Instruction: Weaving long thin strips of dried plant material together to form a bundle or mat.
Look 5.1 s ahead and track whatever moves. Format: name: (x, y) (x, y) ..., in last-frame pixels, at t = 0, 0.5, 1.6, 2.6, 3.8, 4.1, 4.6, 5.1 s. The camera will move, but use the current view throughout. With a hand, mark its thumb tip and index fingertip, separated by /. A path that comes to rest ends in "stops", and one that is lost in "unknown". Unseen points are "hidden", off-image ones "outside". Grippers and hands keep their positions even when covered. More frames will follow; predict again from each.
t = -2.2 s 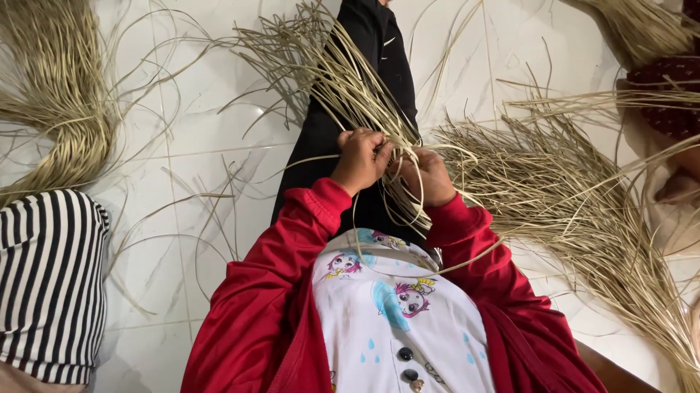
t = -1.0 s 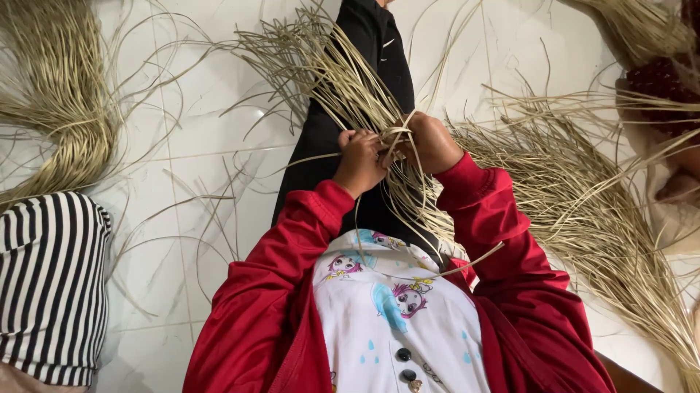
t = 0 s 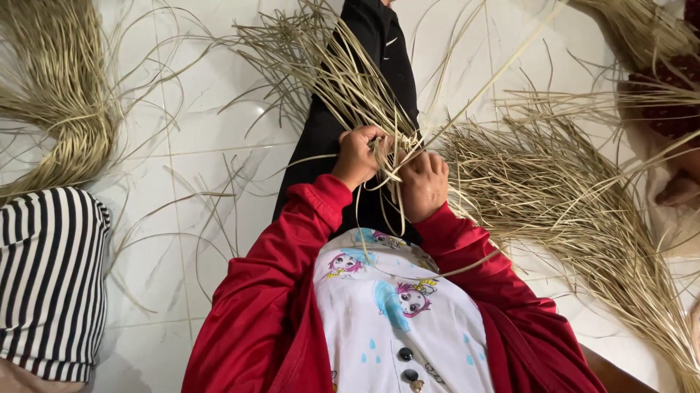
left hand: (394, 139)/(388, 141) (392, 143)/(390, 142) (398, 154)/(393, 150) (398, 143)/(394, 142) (406, 153)/(399, 153) (402, 151)/(397, 147) (396, 150)/(390, 143) (401, 152)/(396, 146)
right hand: (400, 166)/(397, 164) (397, 155)/(402, 164) (393, 138)/(394, 133) (406, 163)/(402, 161) (404, 151)/(412, 135) (413, 137)/(425, 137) (399, 150)/(405, 145) (406, 175)/(405, 175)

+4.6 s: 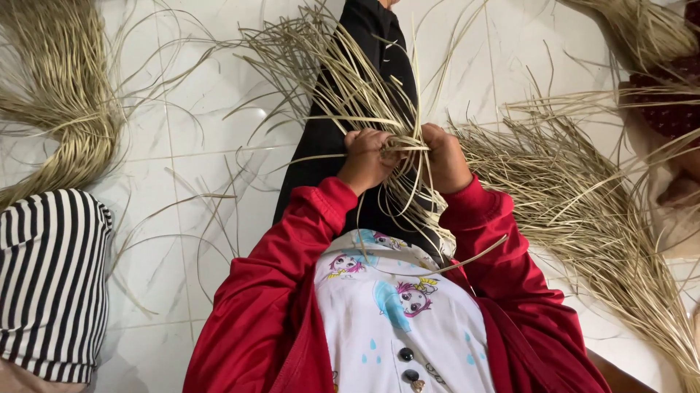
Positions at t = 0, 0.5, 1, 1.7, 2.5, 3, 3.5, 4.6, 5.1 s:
right hand: (399, 152)/(405, 147) (407, 177)/(406, 177) (401, 174)/(396, 174) (415, 160)/(412, 160) (402, 165)/(409, 162) (403, 160)/(407, 166) (407, 141)/(418, 139) (405, 173)/(406, 173) (406, 173)/(405, 175)

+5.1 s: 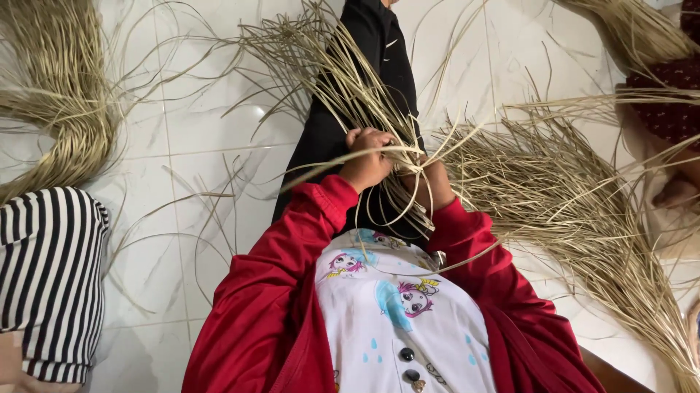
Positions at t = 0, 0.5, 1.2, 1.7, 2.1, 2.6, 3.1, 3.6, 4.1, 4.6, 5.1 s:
left hand: (396, 154)/(395, 145) (405, 151)/(399, 153) (404, 154)/(397, 152) (396, 157)/(394, 151) (397, 160)/(398, 152) (398, 155)/(390, 145) (405, 152)/(396, 151) (398, 155)/(395, 146) (399, 159)/(394, 150) (403, 157)/(402, 154) (407, 149)/(402, 128)
right hand: (405, 170)/(404, 172) (429, 119)/(417, 106) (408, 142)/(414, 138) (416, 152)/(421, 149) (403, 146)/(412, 142) (401, 177)/(403, 174) (412, 166)/(407, 167) (406, 160)/(409, 163) (406, 170)/(406, 173) (406, 131)/(414, 130) (419, 140)/(411, 148)

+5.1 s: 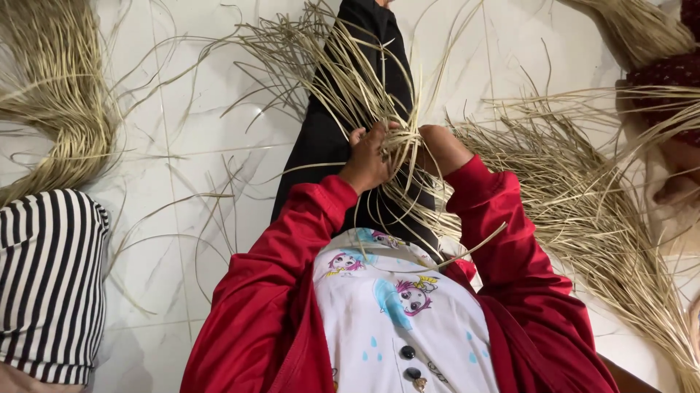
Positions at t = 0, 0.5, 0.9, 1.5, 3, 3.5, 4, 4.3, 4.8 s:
partly woven bundle of dried strips: (402, 140) (398, 156) (396, 155) (406, 146) (409, 134) (400, 151) (404, 131) (417, 136) (398, 154)
left hand: (405, 149)/(400, 128) (402, 155)/(398, 151) (403, 159)/(397, 150) (398, 156)/(398, 149) (410, 132)/(404, 132) (404, 146)/(402, 144) (406, 125)/(404, 123) (414, 133)/(407, 139) (389, 125)/(389, 118)
right hand: (417, 139)/(410, 147) (411, 184)/(405, 174) (400, 179)/(400, 175) (405, 155)/(412, 152) (366, 170)/(437, 122) (443, 144)/(448, 118) (397, 135)/(406, 126) (409, 139)/(439, 115) (416, 220)/(420, 207)

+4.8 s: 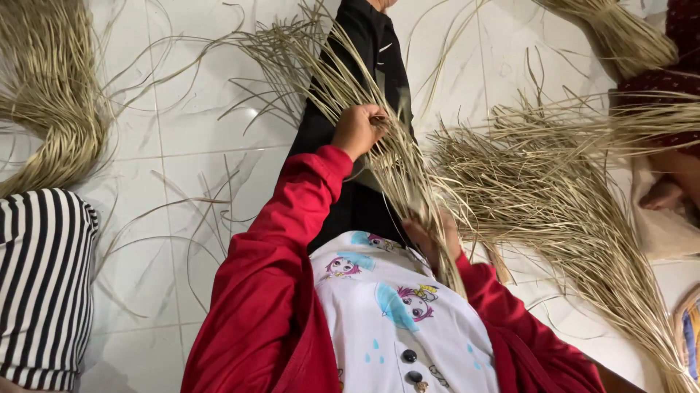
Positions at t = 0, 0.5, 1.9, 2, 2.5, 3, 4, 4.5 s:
partly woven bundle of dried strips: (394, 155) (388, 160) (393, 156) (393, 156) (381, 173) (382, 164) (378, 156) (369, 156)
left hand: (385, 127)/(385, 120) (326, 66)/(320, 81) (373, 166)/(352, 171) (380, 195)/(362, 201) (377, 93)/(382, 113) outside (362, 157)/(348, 151) (347, 145)/(347, 154)
right hand: (411, 221)/(415, 209) (457, 289)/(459, 288) (374, 196)/(374, 200) (373, 195)/(372, 193) (364, 221)/(376, 223) (364, 207)/(370, 213) (367, 195)/(372, 203) (432, 268)/(437, 259)

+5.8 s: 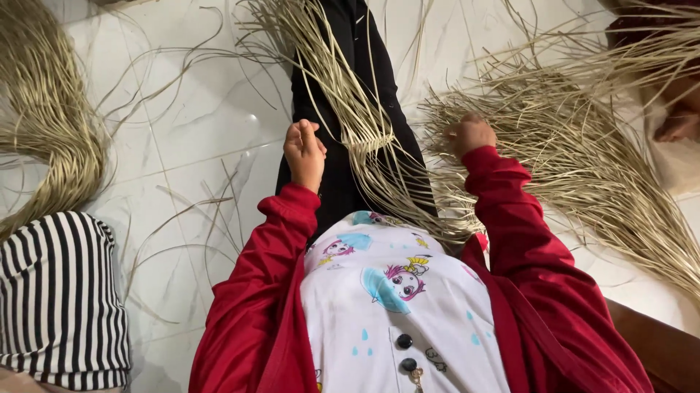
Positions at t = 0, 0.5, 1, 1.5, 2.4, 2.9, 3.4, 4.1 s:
single thin dried strip: hidden hidden hidden hidden (370, 150) (305, 111) (269, 117) (315, 101)
left hand: (301, 122)/(317, 130) (303, 123)/(319, 132) (306, 122)/(320, 131) (320, 123)/(326, 126) (365, 150)/(351, 177) (147, 217)/(127, 199) (367, 126)/(352, 124) (140, 108)/(178, 140)
right hand: (451, 136)/(448, 133) (440, 136)/(437, 135) (439, 138)/(439, 139) (435, 113)/(432, 112) (370, 129)/(370, 129) (427, 75)/(426, 77) (372, 133)/(370, 133) (465, 89)/(459, 88)

